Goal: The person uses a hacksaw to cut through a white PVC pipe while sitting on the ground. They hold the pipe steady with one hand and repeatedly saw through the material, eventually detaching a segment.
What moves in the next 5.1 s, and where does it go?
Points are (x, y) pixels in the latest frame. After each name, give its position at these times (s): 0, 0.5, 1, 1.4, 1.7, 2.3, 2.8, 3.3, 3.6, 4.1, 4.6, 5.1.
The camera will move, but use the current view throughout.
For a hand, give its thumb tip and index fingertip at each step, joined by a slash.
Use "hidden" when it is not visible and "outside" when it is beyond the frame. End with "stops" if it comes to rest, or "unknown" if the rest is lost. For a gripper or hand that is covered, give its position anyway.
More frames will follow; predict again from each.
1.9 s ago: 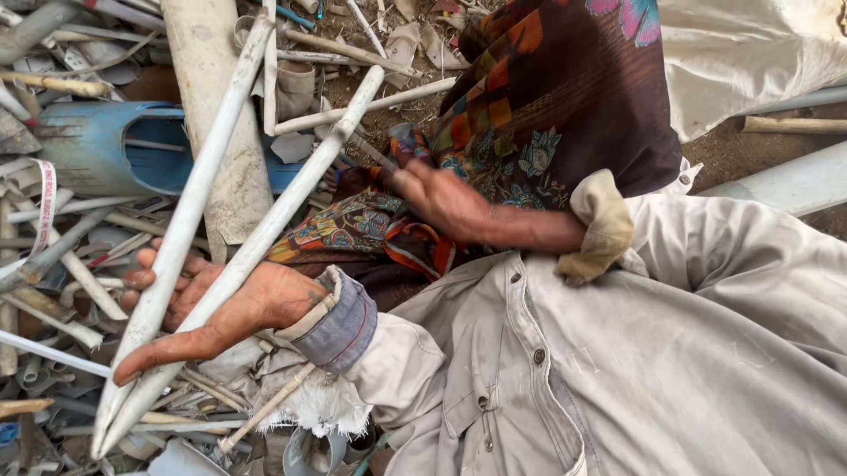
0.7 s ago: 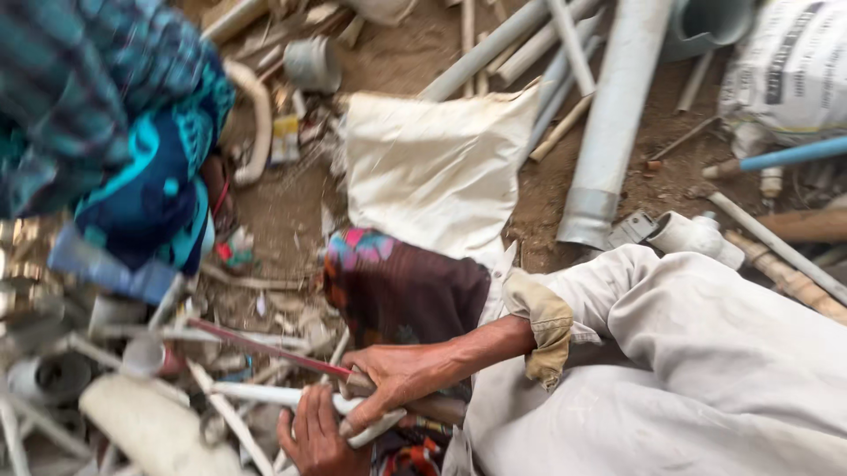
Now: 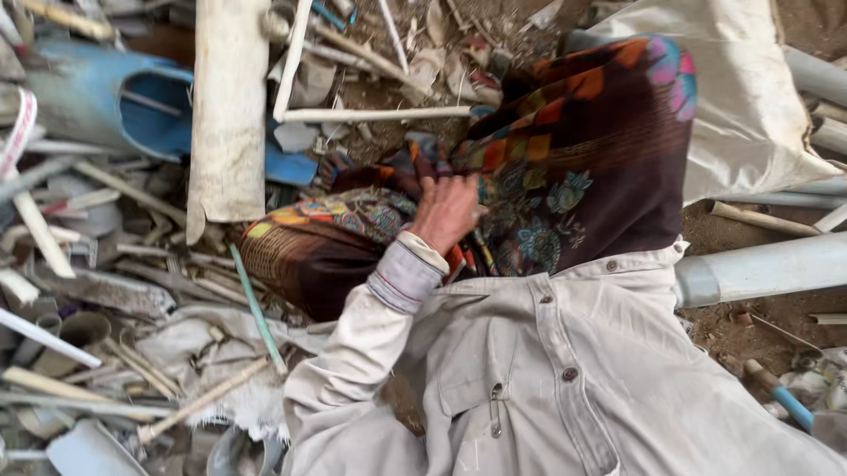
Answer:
red blade with wooden handle: (402, 199) (376, 167) (393, 185) (399, 184) (390, 198) (430, 197) (425, 186) (382, 239) (315, 197) (394, 272) (273, 290) (379, 299)
white PVC pipe with red tape band: hidden (73, 164) (73, 164) (73, 164) (73, 164) (19, 146) outside (33, 233) (193, 173) (212, 291) (277, 393) (321, 353)
left hand: (483, 209)/(469, 186) (360, 247)/(342, 249) (310, 208)/(310, 207) (163, 226)/(145, 226) (108, 189)/(90, 195) (103, 167)/(77, 168) (33, 160)/(3, 159) (312, 270)/(302, 262) (425, 304)/(403, 288) (215, 474)/(127, 433) (277, 383)/(238, 365) (290, 333)/(302, 334)
right hand: (604, 9)/(587, 17) (398, 159)/(382, 183) (402, 194)/(397, 219) (403, 195)/(403, 216) (402, 210)/(400, 227) (442, 214)/(435, 229) (440, 204)/(438, 221) (393, 286)/(402, 290) (348, 313)/(351, 265) (386, 303)/(388, 268) (374, 338)/(377, 302) (418, 331)/(421, 325)

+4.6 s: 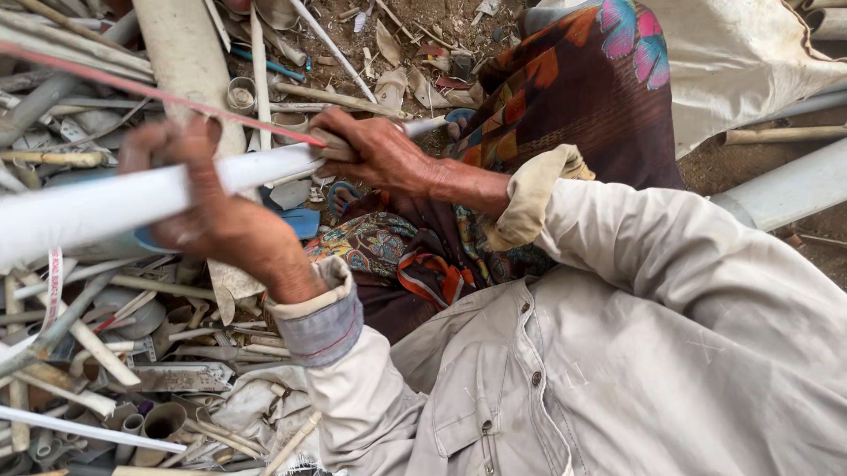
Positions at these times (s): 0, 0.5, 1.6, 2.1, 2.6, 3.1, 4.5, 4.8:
red blade with wooden handle: (199, 106) (334, 136) (293, 173) (343, 143) (281, 182) (212, 225) hidden hidden
white PVC pipe with red tape band: (199, 181) (253, 158) (231, 143) (223, 168) (196, 162) (201, 162) (309, 184) (295, 182)
left hand: (184, 154)/(145, 148) (221, 146)/(240, 153) (174, 163)/(217, 167) (72, 279)/(94, 253) (69, 260)/(122, 238) (76, 257)/(131, 239) (246, 298)/(256, 298) (222, 279)/(229, 273)
right hand: (325, 165)/(323, 125) (377, 166)/(384, 167) (354, 179)/(356, 182) (352, 171)/(352, 162) (340, 185)/(342, 187) (318, 231)/(321, 233) (356, 186)/(367, 192) (368, 181)/(378, 188)

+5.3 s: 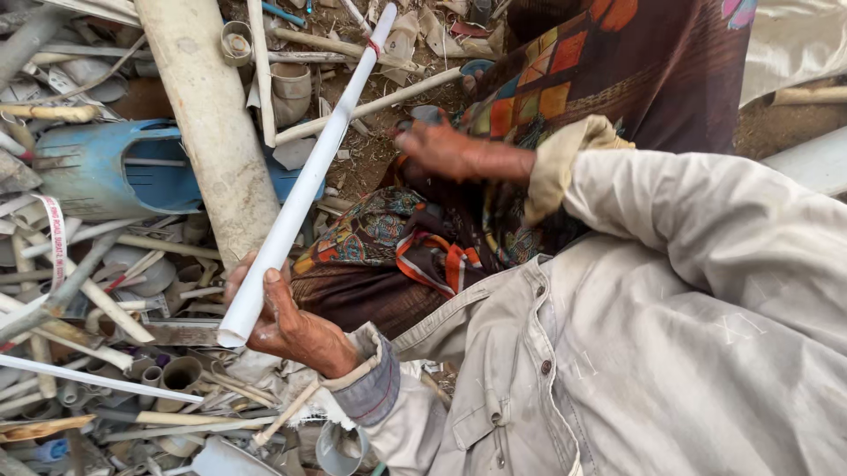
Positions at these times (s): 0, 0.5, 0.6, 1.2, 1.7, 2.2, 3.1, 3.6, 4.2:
red blade with wooden handle: hidden (329, 197) (290, 239) (366, 120) (319, 194) (270, 240) (355, 160) (393, 104) (295, 232)
white PVC pipe with red tape band: (315, 169) (310, 161) (310, 163) (312, 173) (307, 167) (312, 169) (367, 172) (352, 176) (333, 174)
left hand: (261, 270)/(241, 265) (243, 280)/(240, 280) (247, 278)/(244, 278) (245, 272)/(241, 269) (252, 271)/(253, 267) (248, 275)/(252, 270) (364, 308)/(334, 290) (331, 302)/(313, 289) (301, 291)/(285, 277)
right hand: (391, 162)/(390, 151) (373, 208)/(382, 196) (370, 232)/(381, 223) (374, 153)/(380, 151) (371, 209)/(379, 195) (361, 238)/(365, 216) (400, 178)/(385, 172) (407, 157)/(372, 140) (403, 228)/(393, 214)

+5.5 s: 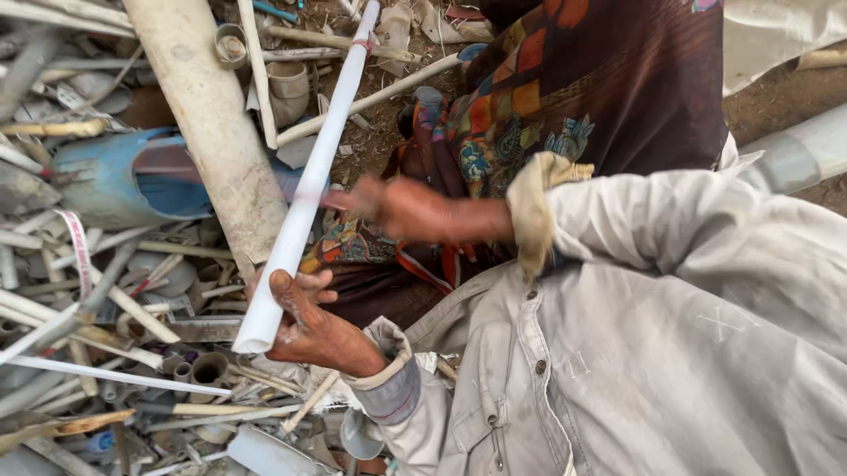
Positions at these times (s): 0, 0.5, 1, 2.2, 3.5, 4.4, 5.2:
red blade with wooden handle: (285, 189) (313, 178) (341, 166) (374, 126) (393, 71) outside outside
white PVC pipe with red tape band: (315, 178) (307, 177) (289, 178) (339, 184) (308, 202) (274, 185) (256, 127)
left hand: (268, 274)/(272, 269) (265, 266)/(255, 262) (218, 295)/(207, 286) (318, 311)/(297, 300) (272, 277)/(254, 273) (174, 371)/(179, 341) (299, 228)/(295, 201)
right hand: (386, 219)/(368, 199) (387, 191)/(372, 175) (394, 222)/(387, 199) (413, 161)/(394, 162) (424, 118)/(405, 109) (437, 16)/(424, 25) (307, 41)/outside

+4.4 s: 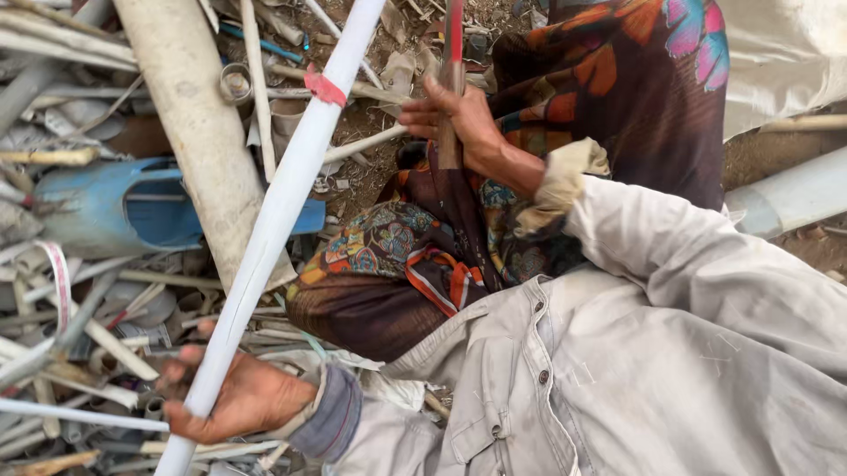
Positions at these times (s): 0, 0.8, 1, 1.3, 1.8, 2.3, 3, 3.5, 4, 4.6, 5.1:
red blade with wooden handle: (453, 53) (399, 26) (374, 44) (204, 18) outside outside outside outside (782, 8) outside (261, 46)
white PVC pipe with red tape band: (275, 222) (304, 177) (301, 151) (238, 132) (237, 46) (247, 91) (386, 151) (464, 171) (496, 169) (503, 162) (200, 137)
left hand: (161, 403)/(168, 373) (304, 262)/(300, 237) (305, 208)/(279, 168) (268, 171)/(244, 151) (293, 162)/(197, 153) (288, 133)/(223, 104) (416, 177)/(344, 133) (435, 216)/(411, 181) (429, 231)/(433, 196) (437, 214)/(387, 173) (184, 185)/(131, 141)
right hand: (432, 83)/(420, 88) (364, 125)/(294, 72) (335, 165)/(229, 49) (205, 178)/(133, 78) outside outside outside outside outside outside/(764, 58) (239, 154)/(231, 114)

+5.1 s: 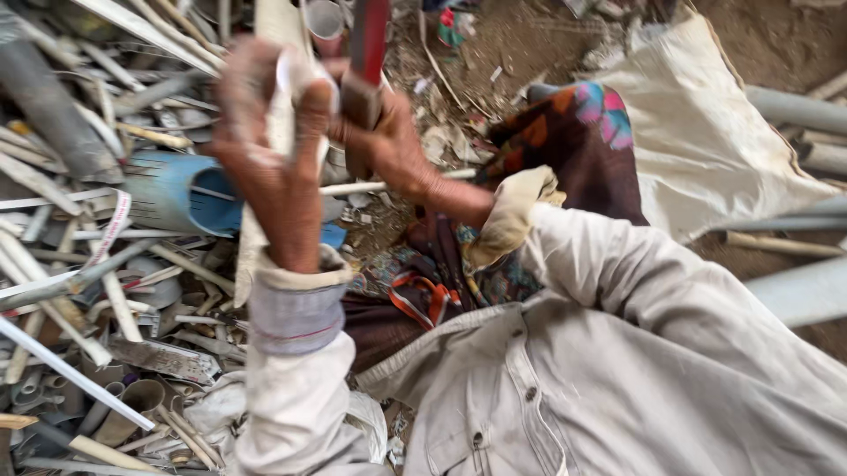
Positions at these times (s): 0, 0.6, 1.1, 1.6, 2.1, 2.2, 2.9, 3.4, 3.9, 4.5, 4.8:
red blade with wooden handle: (367, 53) (291, 182) (330, 239) (315, 254) (270, 258) (289, 246) (284, 243) (311, 237) (278, 253) stops
white PVC pipe with red tape band: (311, 90) (250, 166) (276, 226) (257, 254) (268, 248) (275, 253) (275, 251) (279, 248) (289, 252) (287, 244) (284, 242)
left hand: (309, 95)/(279, 66) (132, 127)/(157, 126) (140, 262)/(164, 257) (117, 307)/(146, 274) (132, 336)/(178, 297) (131, 334)/(178, 298) (138, 329)/(188, 297) (146, 315)/(192, 288) (156, 325)/(201, 292) (163, 305)/(207, 276) (152, 304)/(201, 280)
right hand: (323, 121)/(325, 95) (334, 200)/(340, 217) (342, 245)/(352, 259) (346, 271)/(362, 280) (329, 282)/(342, 281) (329, 275)/(344, 276) (342, 265)/(353, 272) (333, 262)/(342, 263) (332, 280)/(337, 273) (326, 271)/(341, 273) (330, 271)/(342, 268)

